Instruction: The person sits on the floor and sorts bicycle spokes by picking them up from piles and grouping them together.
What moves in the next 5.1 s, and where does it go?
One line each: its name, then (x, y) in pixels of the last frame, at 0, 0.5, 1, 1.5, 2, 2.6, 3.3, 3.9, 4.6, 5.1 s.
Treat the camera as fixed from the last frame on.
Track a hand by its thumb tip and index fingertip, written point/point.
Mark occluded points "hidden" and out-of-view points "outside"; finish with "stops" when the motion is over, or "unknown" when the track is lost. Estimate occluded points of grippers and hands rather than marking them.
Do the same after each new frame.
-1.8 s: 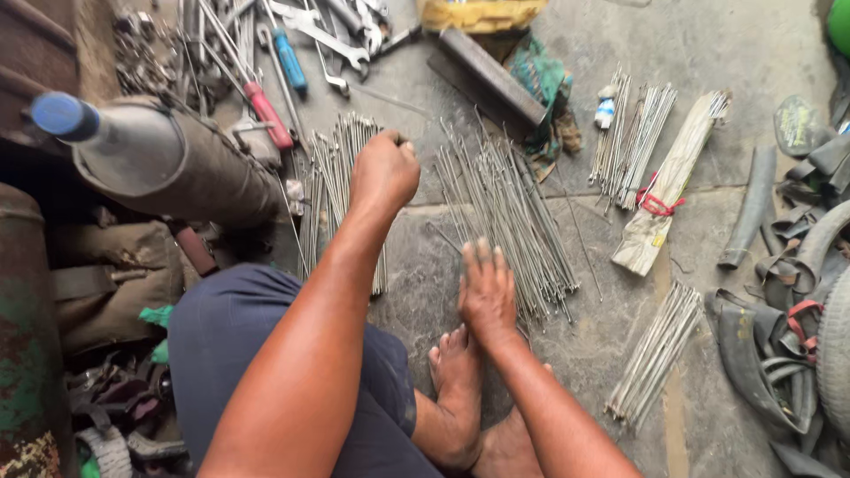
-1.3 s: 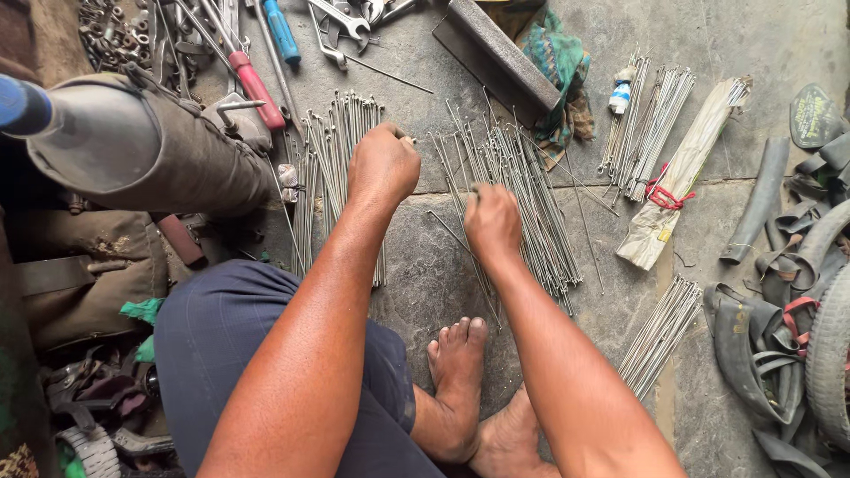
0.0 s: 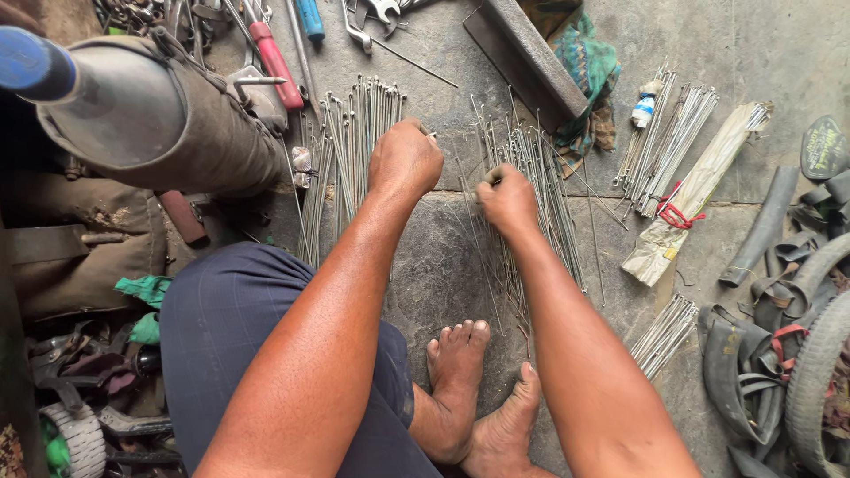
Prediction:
small bunch of steel spokes: (486, 239) (549, 237) (591, 283) (575, 299) (573, 296) (573, 297) (561, 307) (563, 302) (565, 299) (557, 306)
left hand: (425, 145)/(426, 143) (465, 201)/(483, 173) (567, 321)/(567, 323) (558, 323)/(566, 321) (563, 324)/(559, 324) (560, 324)/(559, 324) (567, 318)/(565, 320) (564, 322)/(559, 322) (563, 327)/(553, 329) (557, 323)/(552, 327)
right hand: (484, 187)/(487, 183) (593, 217)/(580, 209) (624, 249)/(613, 240) (614, 270)/(596, 251) (612, 274)/(594, 252) (611, 272)/(594, 254) (591, 263)/(578, 253) (593, 261)/(580, 249) (599, 267)/(581, 245) (586, 278)/(574, 260)

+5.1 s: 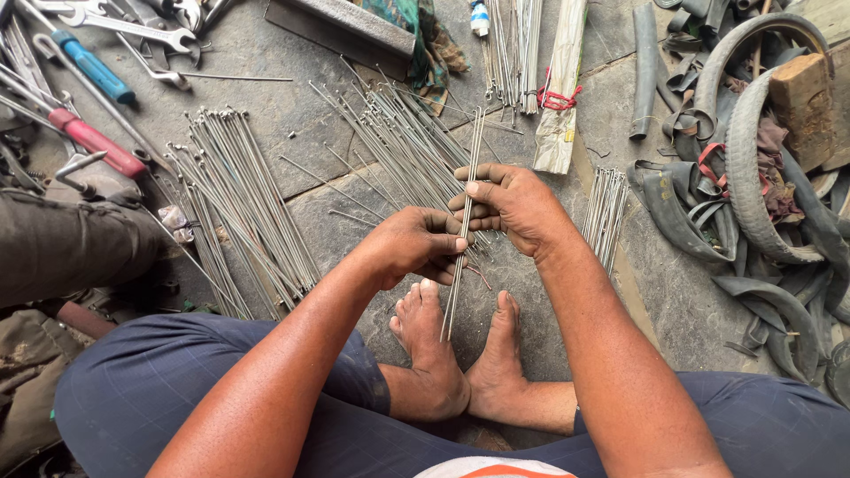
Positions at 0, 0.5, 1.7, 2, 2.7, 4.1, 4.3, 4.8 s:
small bunch of steel spokes: (464, 223) (464, 214) (467, 212) (469, 214) (489, 212) (388, 156) (380, 154) (259, 248)
left hand: (463, 239)/(464, 245) (463, 240)/(458, 249) (466, 234)/(461, 241) (464, 228)/(459, 235) (434, 221)/(435, 212) (409, 161)/(392, 164) (400, 157)/(382, 160) (411, 151)/(396, 152)
right hand: (470, 186)/(457, 175) (476, 187)/(459, 171) (478, 181)/(468, 166) (486, 173)/(479, 159) (490, 176)/(492, 178) (412, 234)/(400, 229) (408, 232)/(393, 228) (297, 294)/(297, 284)

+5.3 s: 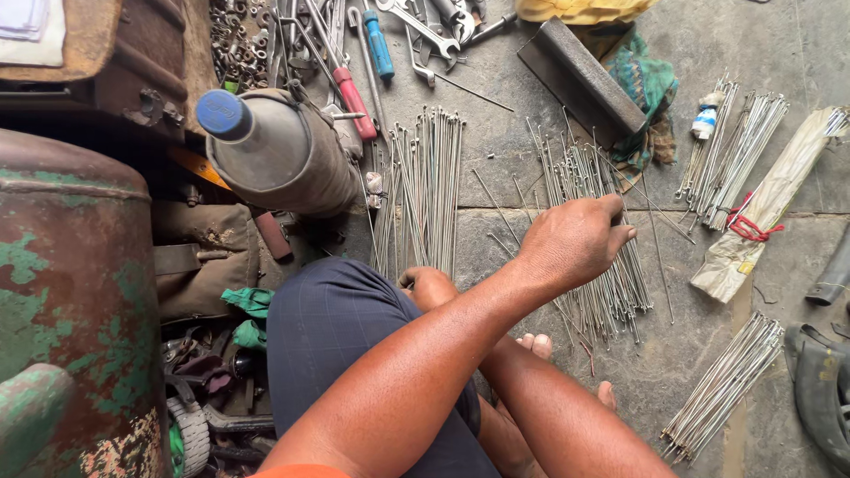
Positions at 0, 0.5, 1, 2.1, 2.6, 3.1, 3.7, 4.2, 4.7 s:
bunch of three steel spokes: (505, 228) (505, 228) (505, 228) (516, 228) (518, 227) (557, 234) (631, 249) (628, 247) (589, 292)
left hand: (636, 232)/(611, 225) (579, 165)/(575, 169) (497, 94)/(498, 104) (515, 111)/(510, 120) (509, 101)/(505, 110) (528, 135)/(524, 131) (625, 257)/(641, 242) (629, 263)/(636, 250) (606, 211)/(615, 209)
right hand: (397, 294)/(404, 290) (442, 300)/(446, 289) (552, 294)/(562, 296) (541, 250)/(543, 250) (525, 255)/(536, 251) (540, 259)/(551, 255) (571, 251)/(570, 277) (554, 262)/(552, 269) (566, 345)/(551, 328)

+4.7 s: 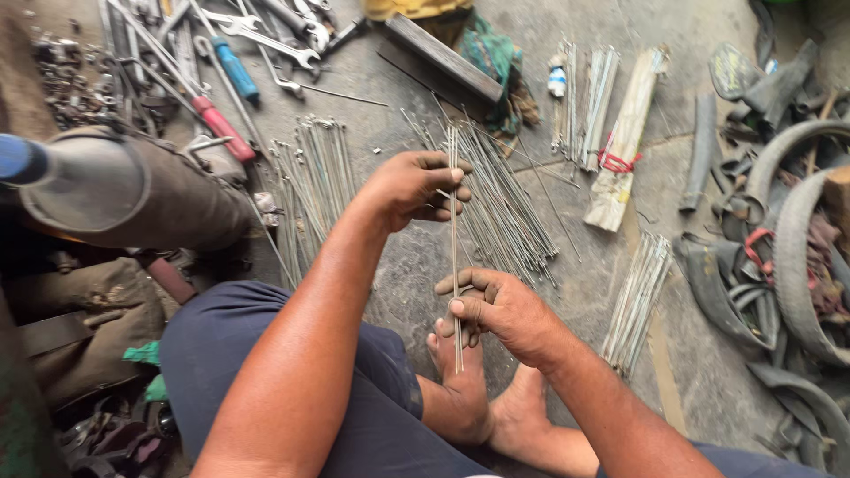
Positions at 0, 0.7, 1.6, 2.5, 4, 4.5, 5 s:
bunch of three steel spokes: (456, 248) (451, 252) (449, 245) (452, 246) (635, 326) hidden hidden
single steel spoke: hidden hidden hidden hidden (472, 262) (472, 262) (447, 230)
left hand: (457, 173)/(468, 169) (450, 174)/(457, 174) (433, 166)/(452, 164) (445, 168)/(454, 172) (431, 219)/(430, 212) (423, 200)/(416, 195) (413, 184)/(408, 185)
right hand: (451, 303)/(439, 293) (460, 306)/(436, 297) (460, 299)/(434, 295) (457, 307)/(441, 308) (625, 364)/(625, 362) (543, 281)/(544, 271) (469, 287)/(475, 280)

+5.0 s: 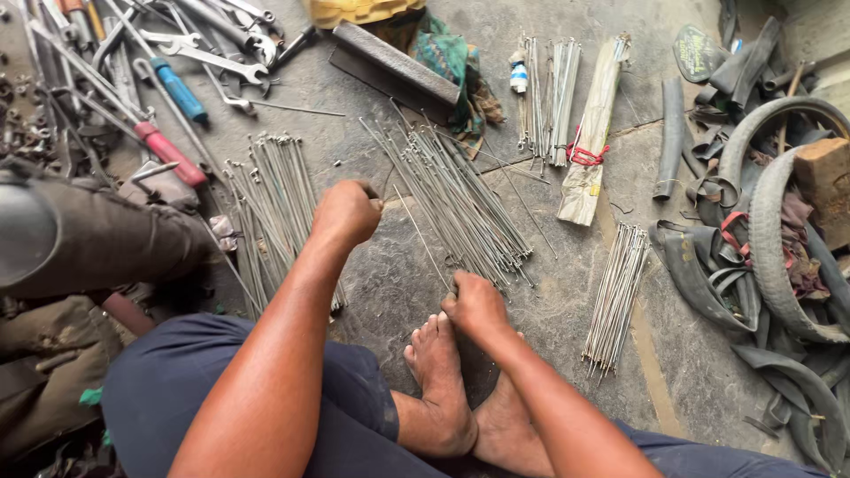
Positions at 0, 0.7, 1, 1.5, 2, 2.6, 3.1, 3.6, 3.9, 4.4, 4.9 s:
single steel spoke: (422, 242) (409, 252) (412, 243) (422, 251) (413, 247) (429, 251) (449, 269) (602, 254) (641, 277) hidden hidden
left hand: (382, 198)/(378, 199) (381, 155)/(391, 174) (380, 152)/(397, 166) (408, 152)/(421, 177) (371, 148)/(386, 149) (425, 192)/(429, 191) (431, 201)/(433, 200) (431, 211)/(416, 231) (408, 217)/(393, 222) stops
right hand: (450, 296)/(456, 288) (435, 317)/(423, 312) (441, 288)/(424, 278) (442, 295)/(426, 290) (445, 303)/(426, 302) (445, 297)/(428, 296) (462, 289)/(460, 254) (585, 251)/(584, 258) (623, 294)/(622, 285) (617, 277)/(622, 266) (531, 230)/(538, 221)

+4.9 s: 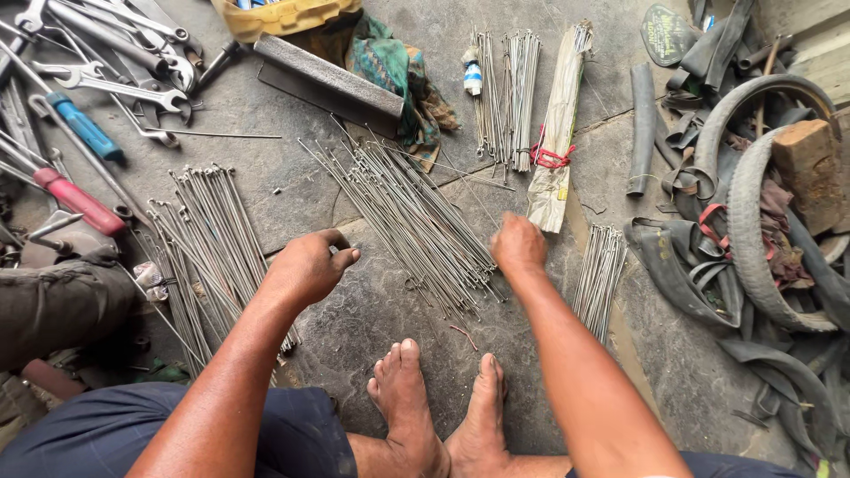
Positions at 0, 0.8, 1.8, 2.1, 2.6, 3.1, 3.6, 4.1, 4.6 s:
single thin steel spoke: (481, 204) (501, 273) (390, 272) (348, 229) (364, 241) (393, 270) (394, 278) (383, 281) (384, 274)
single thin steel spoke: (465, 174) (465, 174) (465, 174) (438, 158) (426, 189) (381, 244) (376, 246) (375, 263) (378, 259)
left hand: (357, 253)/(345, 250) (388, 284)/(391, 267) (409, 266)/(400, 273) (380, 259)/(379, 256) (381, 254)/(389, 254) (390, 255)/(402, 258) (385, 242)/(391, 241) (374, 240)/(374, 245) (381, 245)/(378, 248)
right hand: (500, 235)/(506, 225) (529, 230)/(523, 226) (476, 197)/(479, 189) (466, 178)/(463, 159) (445, 215)/(444, 213) (395, 269)/(389, 263) (391, 273)/(387, 271) (383, 280)/(382, 283) (385, 278)/(384, 280)

